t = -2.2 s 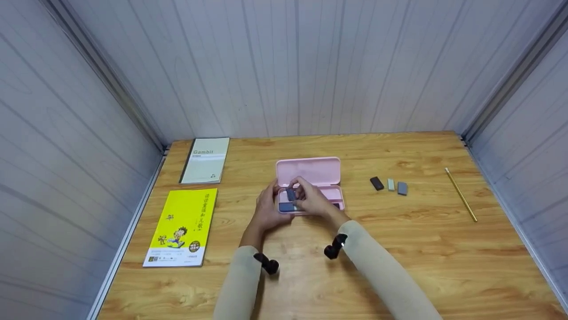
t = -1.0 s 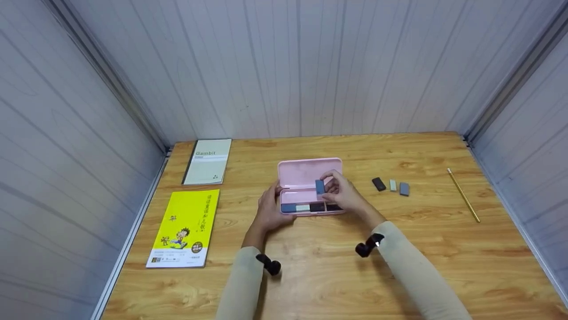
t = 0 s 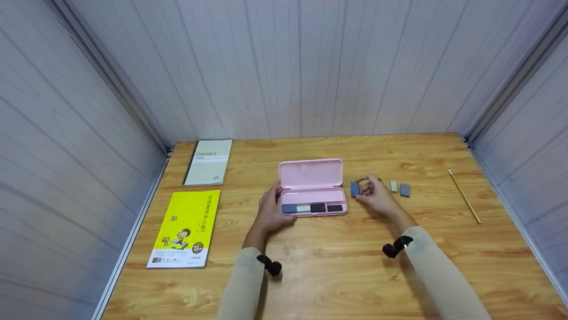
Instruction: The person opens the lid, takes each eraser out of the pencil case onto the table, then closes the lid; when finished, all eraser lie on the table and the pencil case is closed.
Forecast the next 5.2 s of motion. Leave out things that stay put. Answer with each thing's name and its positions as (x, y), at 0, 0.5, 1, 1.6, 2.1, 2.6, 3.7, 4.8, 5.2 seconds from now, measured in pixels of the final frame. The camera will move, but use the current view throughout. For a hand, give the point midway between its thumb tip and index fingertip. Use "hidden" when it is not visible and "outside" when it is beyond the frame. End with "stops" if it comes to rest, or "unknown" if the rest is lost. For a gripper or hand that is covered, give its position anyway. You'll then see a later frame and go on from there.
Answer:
black eraser: (335, 208) (335, 208) (335, 208) (335, 208) (335, 208) (334, 208) (338, 205) (351, 197) (367, 198)
right hand: (353, 188) (353, 187) (351, 191) (342, 197) (335, 204) (330, 208) (334, 203) (349, 195) (365, 195)

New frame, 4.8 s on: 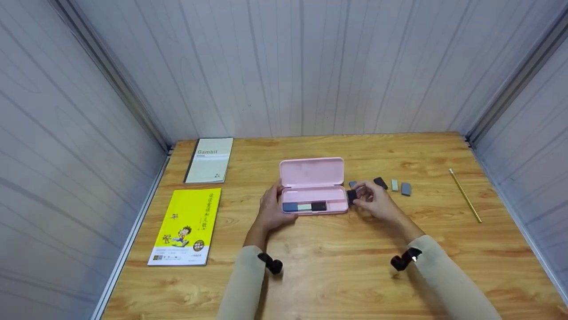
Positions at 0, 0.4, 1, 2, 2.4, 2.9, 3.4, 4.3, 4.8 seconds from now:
black eraser: (352, 196) (368, 197) (375, 197) stops
right hand: (350, 194) (366, 194) (373, 194) (350, 198) (332, 201) (322, 202) (319, 205) (312, 208) (312, 209)

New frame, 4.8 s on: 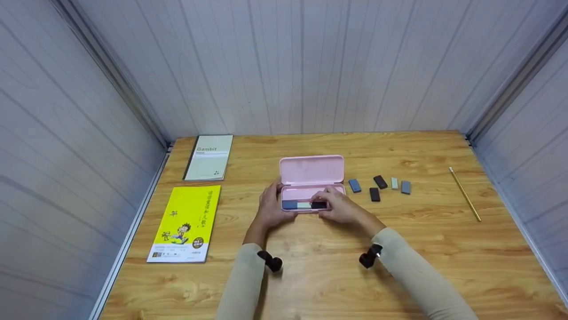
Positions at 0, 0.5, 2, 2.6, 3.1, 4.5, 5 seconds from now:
black eraser: (319, 204) (319, 199) (342, 195) (367, 192) (385, 191) (388, 199) (388, 199)
right hand: (312, 207) (314, 200) (337, 192) (363, 187) (382, 187) (382, 193) (370, 197)

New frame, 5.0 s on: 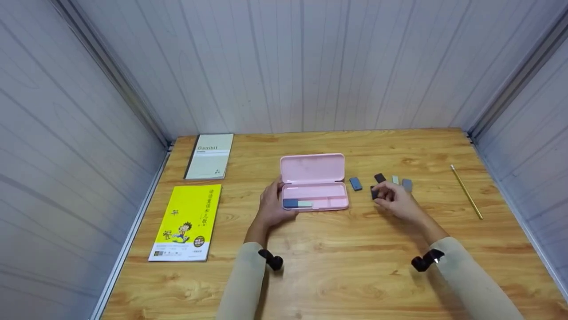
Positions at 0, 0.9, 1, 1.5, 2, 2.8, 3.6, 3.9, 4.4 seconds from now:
right hand: (371, 195) (331, 197) (327, 197) (311, 200) (305, 203) (303, 204) stops

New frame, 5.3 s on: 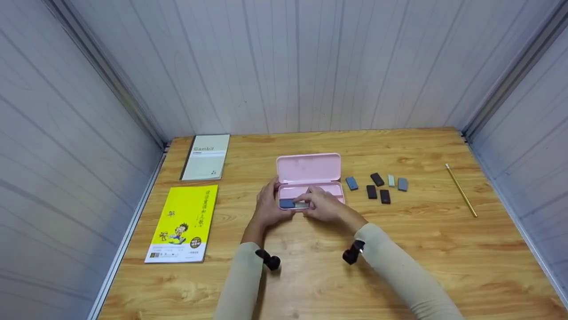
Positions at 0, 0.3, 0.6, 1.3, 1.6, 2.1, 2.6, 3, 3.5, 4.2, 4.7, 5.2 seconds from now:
pale green eraser: (302, 204) (302, 206) (307, 203) (307, 197) (311, 197) (332, 194) (363, 191) (386, 193) (400, 195) stops
right hand: (295, 206) (298, 206) (301, 201) (302, 197) (305, 196) (325, 191) (358, 190) (382, 191) (395, 193) (395, 193) (386, 192) (364, 193)

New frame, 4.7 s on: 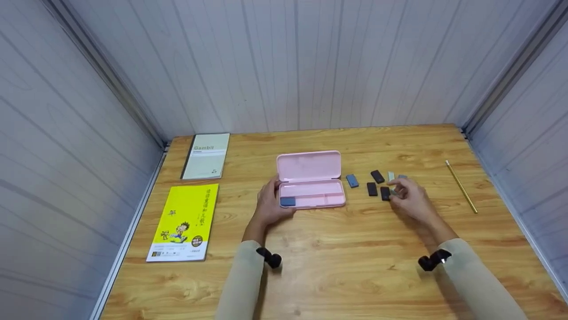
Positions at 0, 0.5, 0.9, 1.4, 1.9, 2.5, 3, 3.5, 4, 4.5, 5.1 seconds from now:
blue eraser: (288, 202) (288, 202) (288, 202) (288, 202) (288, 202) (288, 202) (290, 203) (291, 202) (293, 201) (299, 197) (304, 194)
right hand: (387, 189) (364, 190) (344, 192) (316, 196) (296, 200) (295, 202) (293, 203) (286, 202) (289, 201) (293, 199) (298, 195)

